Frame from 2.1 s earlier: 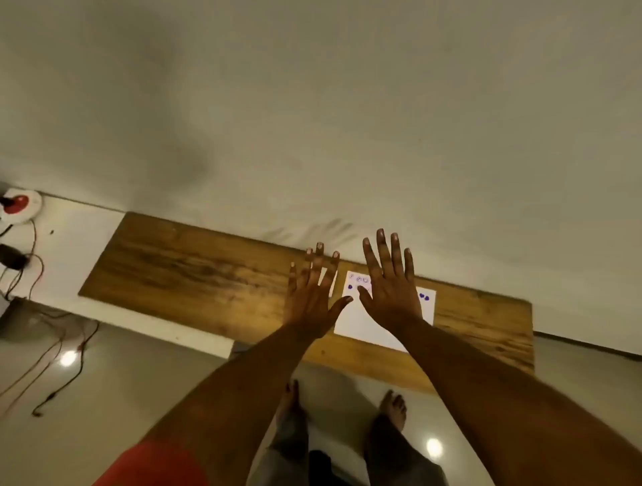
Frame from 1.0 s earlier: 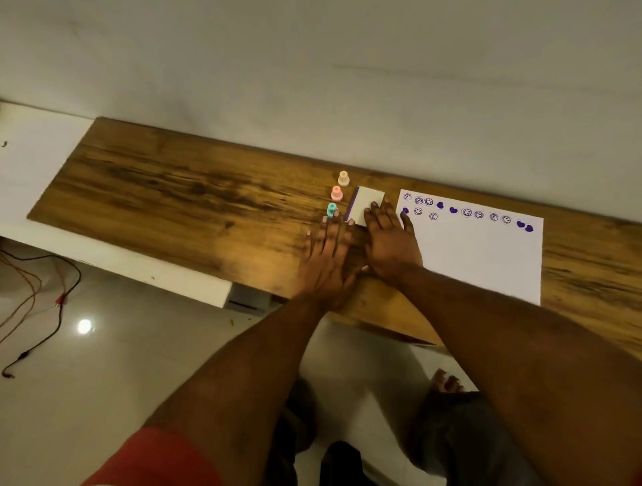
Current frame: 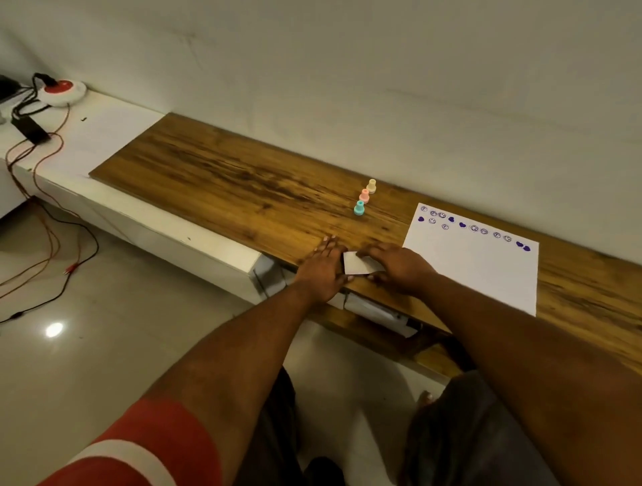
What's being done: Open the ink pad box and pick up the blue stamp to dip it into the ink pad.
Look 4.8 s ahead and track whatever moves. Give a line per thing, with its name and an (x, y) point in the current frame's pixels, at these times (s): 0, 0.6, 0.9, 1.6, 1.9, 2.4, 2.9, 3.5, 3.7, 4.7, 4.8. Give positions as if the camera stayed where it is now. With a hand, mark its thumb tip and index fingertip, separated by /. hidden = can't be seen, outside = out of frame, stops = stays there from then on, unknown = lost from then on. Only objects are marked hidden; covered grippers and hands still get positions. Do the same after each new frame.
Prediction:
blue stamp: (359, 207) (359, 207) (359, 207) (359, 207) (359, 207) (359, 206) (336, 221) (346, 234) (349, 233) (380, 240) (382, 244)
left hand: (352, 275)/(344, 244) (351, 277)/(340, 241) (352, 276)/(342, 239) (352, 275)/(342, 239) (353, 275)/(342, 239) (347, 266)/(334, 231) (334, 235)/(325, 217) (347, 240)/(341, 223) (348, 242)/(343, 225) (339, 251)/(339, 238) (340, 251)/(338, 237)
right hand: (368, 276)/(359, 252) (371, 246)/(364, 247) (371, 230)/(367, 231) (370, 230)/(365, 226) (372, 229)/(368, 226) (357, 208)/(362, 197) (330, 223)/(336, 221) (348, 226)/(356, 231) (350, 231)/(358, 232) (379, 239)/(386, 243) (380, 243)/(386, 245)

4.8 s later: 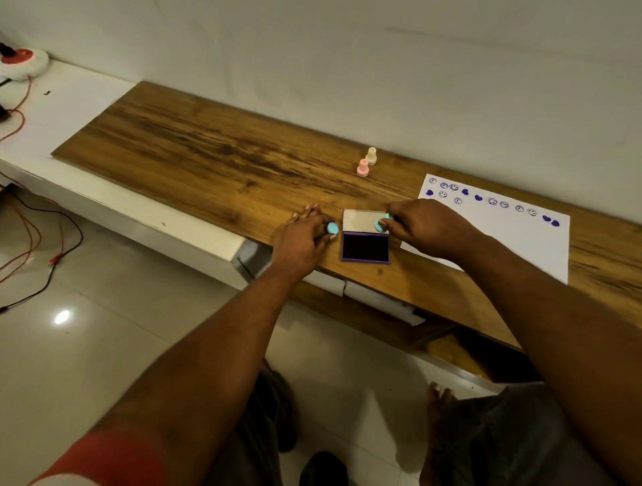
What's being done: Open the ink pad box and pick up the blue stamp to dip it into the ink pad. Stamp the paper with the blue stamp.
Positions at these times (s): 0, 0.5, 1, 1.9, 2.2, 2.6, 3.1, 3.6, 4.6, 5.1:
blue stamp: (383, 223) (378, 238) (377, 242) (359, 249) (359, 248) (434, 201) (482, 194) (476, 198) (509, 178) (529, 167)
left hand: (334, 234)/(333, 217) (365, 256)/(362, 224) (368, 261)/(362, 224) (360, 260)/(359, 225) (361, 258)/(358, 225) (389, 251)/(377, 204) (465, 235)/(445, 194) (468, 239)/(451, 202) stops
right hand: (380, 223)/(389, 225) (375, 234)/(384, 233) (374, 237)/(385, 237) (368, 254)/(369, 237) (364, 255)/(367, 237) (433, 195)/(448, 213) (487, 187)/(491, 212) (480, 190)/(488, 212) (472, 196)/(482, 201) (541, 160)/(524, 185)

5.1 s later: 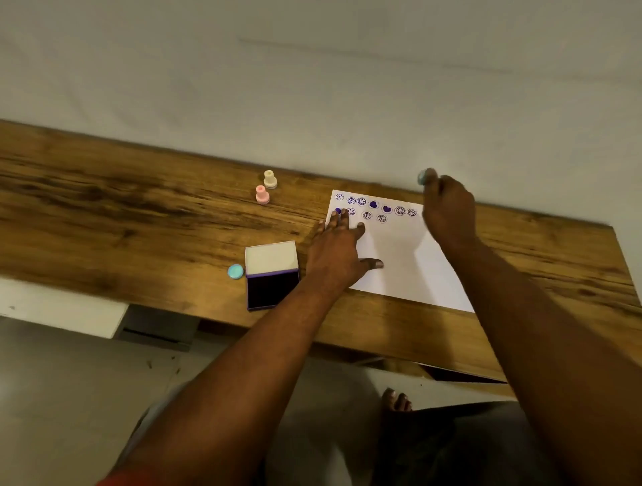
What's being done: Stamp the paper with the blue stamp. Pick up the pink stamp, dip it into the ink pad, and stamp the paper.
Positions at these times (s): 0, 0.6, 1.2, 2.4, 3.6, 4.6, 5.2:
blue stamp: (422, 177) (390, 202) (192, 277) (197, 284) (187, 279) stops
pink stamp: (262, 194) (262, 194) (262, 194) (262, 194) (261, 195) (252, 237) (250, 246)
blue stamp cap: (236, 272) (236, 272) (236, 272) (232, 272) (219, 268) hidden hidden
left hand: (383, 258)/(360, 217) (366, 239)/(343, 201) (221, 288)/(204, 258) (235, 279)/(223, 258) (228, 268)/(204, 243) (237, 256)/(229, 239) (236, 261)/(229, 248)
right hand: (431, 171)/(422, 194) (382, 200)/(388, 193) (228, 262)/(224, 247) (220, 272)/(215, 259) (251, 202)/(260, 185) (229, 248)/(241, 235) (233, 249)/(249, 253)

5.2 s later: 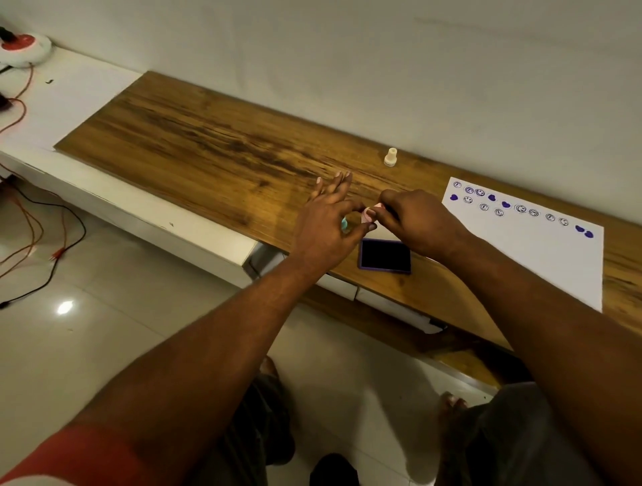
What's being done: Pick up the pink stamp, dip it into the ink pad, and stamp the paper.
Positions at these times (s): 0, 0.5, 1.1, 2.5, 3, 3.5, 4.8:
pink stamp: (371, 212) (368, 207) (381, 208) (396, 244) hidden hidden (524, 211)
pink stamp cap: (366, 217) (352, 214) (336, 238) hidden hidden hidden (340, 229)
left hand: (372, 219)/(362, 208) (355, 220)/(349, 207) (338, 242)/(332, 228) (389, 263)/(378, 232) (387, 262)/(379, 231) (390, 263)/(379, 233) (518, 248)/(487, 204)
right hand: (372, 207)/(381, 215) (368, 207)/(370, 202) (379, 208)/(389, 208) (391, 237)/(406, 236) (389, 258)/(398, 243) (387, 257)/(399, 248) (527, 202)/(535, 225)

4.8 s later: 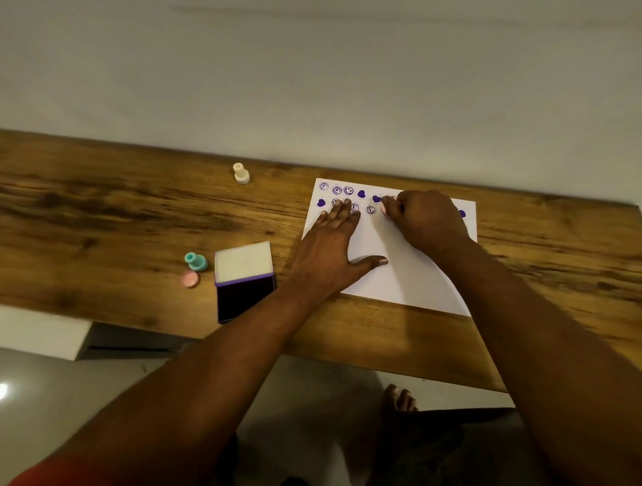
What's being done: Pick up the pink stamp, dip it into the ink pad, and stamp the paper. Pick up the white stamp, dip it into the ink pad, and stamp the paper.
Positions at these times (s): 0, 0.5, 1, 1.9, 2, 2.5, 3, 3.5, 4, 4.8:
pink stamp: (385, 207) hidden hidden (403, 166) (375, 170) (194, 257) (174, 281) stops
white stamp: (241, 173) (241, 173) (241, 173) (241, 173) (241, 173) (241, 173) (241, 173) (241, 173) (241, 173) (224, 217)
left hand: (386, 252)/(351, 205) (386, 253)/(351, 203) (386, 253)/(351, 204) (378, 242)/(347, 197) (354, 234)/(328, 191) (172, 277)/(158, 275) (189, 289)/(174, 271) (183, 288)/(177, 276) (188, 284)/(177, 270) (180, 272)/(165, 244)
right hand: (387, 196)/(403, 218) (388, 149)/(409, 161) (385, 204)/(400, 209) (407, 162)/(398, 182) (374, 170)/(374, 175) (190, 263)/(192, 243) (176, 282)/(173, 265) (169, 280)/(175, 269) (168, 219)/(177, 204) (209, 220)/(218, 213)

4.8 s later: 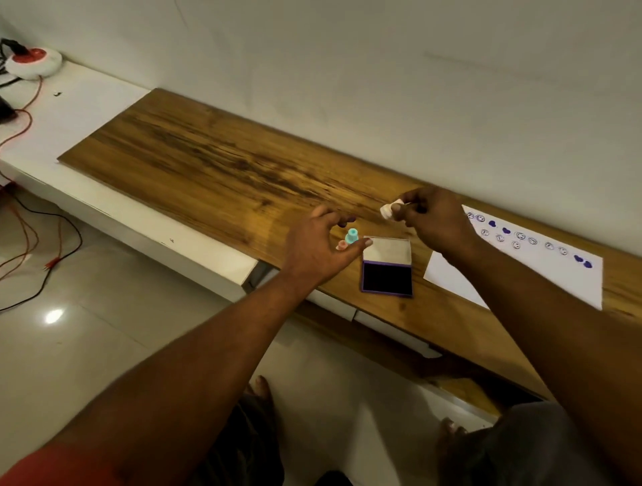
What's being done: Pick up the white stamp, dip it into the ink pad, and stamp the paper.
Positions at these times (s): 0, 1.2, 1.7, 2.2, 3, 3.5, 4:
white stamp: (391, 209) (379, 252) (384, 250) (385, 252) (397, 205) hidden hidden
white stamp cap: hidden (374, 256) (347, 268) (338, 265) hidden hidden hidden
left hand: (370, 238)/(353, 216) (383, 261)/(368, 246) (354, 273)/(343, 257) (347, 271)/(336, 252) (384, 288)/(371, 250) (380, 285)/(372, 252) (385, 288)/(372, 254)
right hand: (393, 206)/(395, 203) (383, 243)/(389, 257) (386, 250)/(387, 252) (385, 250)/(389, 251) (400, 199)/(420, 211) (390, 288)/(395, 269) (387, 269)/(400, 264)

